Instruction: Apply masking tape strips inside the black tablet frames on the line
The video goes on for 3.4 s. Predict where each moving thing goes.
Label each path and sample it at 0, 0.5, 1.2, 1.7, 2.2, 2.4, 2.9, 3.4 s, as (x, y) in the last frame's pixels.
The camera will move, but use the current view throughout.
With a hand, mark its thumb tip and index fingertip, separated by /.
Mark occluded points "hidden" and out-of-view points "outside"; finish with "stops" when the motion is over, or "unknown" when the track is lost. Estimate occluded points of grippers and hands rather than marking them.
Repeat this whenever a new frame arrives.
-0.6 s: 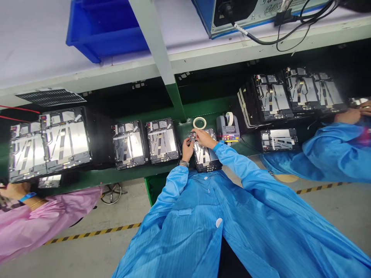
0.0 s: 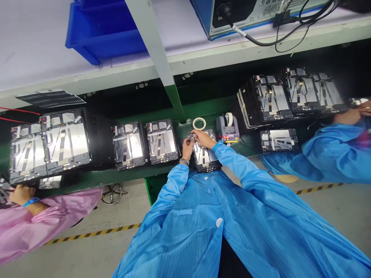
left hand: (193, 141)/(192, 138) (193, 142)/(188, 134) (193, 144)/(193, 137) (192, 145)/(193, 138) (193, 143)/(194, 139) (193, 141)/(194, 139) (193, 141)/(194, 139) (198, 149)/(192, 143)
right hand: (198, 139)/(191, 133) (197, 143)/(196, 142) (197, 140)/(195, 140) (198, 137)/(195, 140) (198, 136)/(195, 138) (200, 140)/(196, 142) (202, 145)/(195, 141) (215, 153)/(216, 148)

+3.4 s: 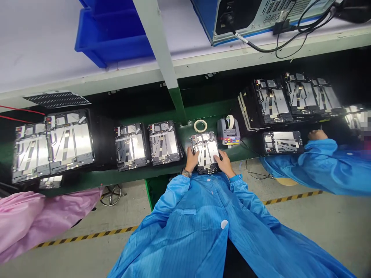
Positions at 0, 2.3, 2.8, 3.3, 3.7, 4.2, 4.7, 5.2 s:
black tablet frame with silver plate: (206, 152) hidden (142, 138) stops
short stack of black tablet frames: (132, 147) hidden hidden (112, 149) stops
tall stack of black tablet frames: (164, 142) hidden (143, 142) (144, 142) stops
masking tape strip: hidden hidden hidden (230, 146) (230, 146) (231, 147) (230, 147) (233, 153)

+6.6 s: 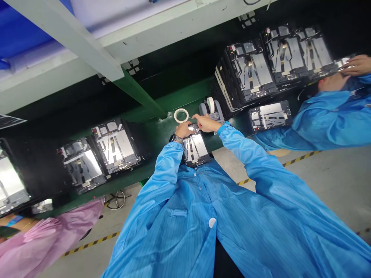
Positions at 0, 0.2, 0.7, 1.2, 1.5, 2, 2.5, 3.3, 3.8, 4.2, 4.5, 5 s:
masking tape strip: (191, 118) (190, 118) (188, 117) (190, 108) (190, 111) (179, 131) (179, 135) (178, 140) hidden hidden hidden (182, 139)
left hand: (195, 132)/(193, 124) (195, 132)/(193, 124) (196, 133)/(192, 124) (198, 132)/(193, 124) (192, 132)/(188, 123) (178, 143)/(174, 137) (179, 139)/(175, 135) (179, 139)/(173, 133) (179, 140)/(174, 134) (178, 140)/(176, 134) (178, 140)/(179, 136) (179, 139)/(180, 136)
right hand: (201, 126)/(193, 119) (200, 129)/(192, 121) (195, 131)/(191, 120) (198, 128)/(192, 108) (197, 129)/(193, 111) (184, 140)/(179, 132) (181, 136)/(173, 131) (182, 143)/(180, 140) stops

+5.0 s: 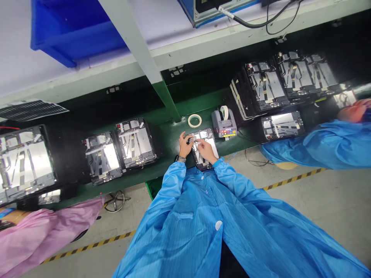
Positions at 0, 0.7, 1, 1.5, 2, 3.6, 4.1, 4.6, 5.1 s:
black tablet frame with silver plate: (204, 149) (203, 149) (203, 149) (204, 149) (204, 149) (135, 143) stops
masking tape strip: hidden (227, 139) (227, 138) (227, 140) (222, 145) hidden (226, 139) (234, 149) (220, 146)
left hand: (192, 141)/(193, 138) (192, 141)/(188, 136) (198, 160)/(194, 161) stops
right hand: (198, 145)/(195, 140) (229, 142)/(229, 142) (229, 138)/(230, 141) (228, 138)/(229, 141) (219, 150)/(221, 149) (209, 151)/(213, 148) (226, 138)/(231, 140) (224, 150)/(232, 149) (211, 154)/(218, 147)

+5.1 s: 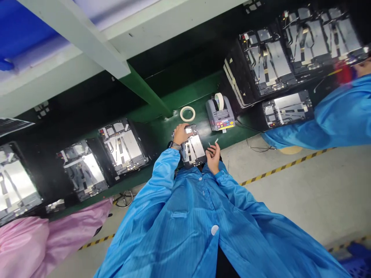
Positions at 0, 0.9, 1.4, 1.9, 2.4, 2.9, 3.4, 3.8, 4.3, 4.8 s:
masking tape strip: (216, 141) (187, 114) (187, 119) (186, 117) (200, 110) (184, 119) (167, 129) (172, 134) (178, 140) (178, 142)
left hand: (192, 133)/(189, 125) (195, 132)/(190, 126) (194, 132)/(190, 126) (194, 133)/(190, 126) (194, 134)/(190, 126) (171, 131)/(170, 128) (177, 141)/(173, 136) (178, 140)/(174, 137) (177, 139)/(174, 137) (176, 141)/(171, 135)
right hand: (207, 150)/(215, 142) (194, 129)/(189, 114) (195, 132)/(188, 119) (194, 133)/(187, 118) (197, 127)/(201, 111) (186, 140)/(182, 129) (179, 137)/(169, 130) (179, 137)/(169, 133) (178, 144)/(177, 138) (177, 144)/(177, 140)

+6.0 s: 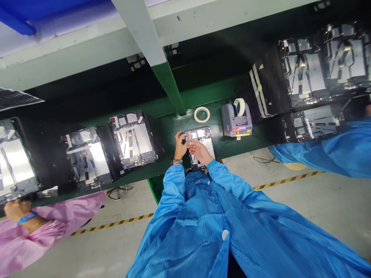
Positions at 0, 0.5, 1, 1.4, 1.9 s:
right hand: (193, 143)/(190, 141) (195, 141)/(190, 141) (197, 146)/(190, 141) (201, 146)/(196, 142) (218, 154)/(219, 146)

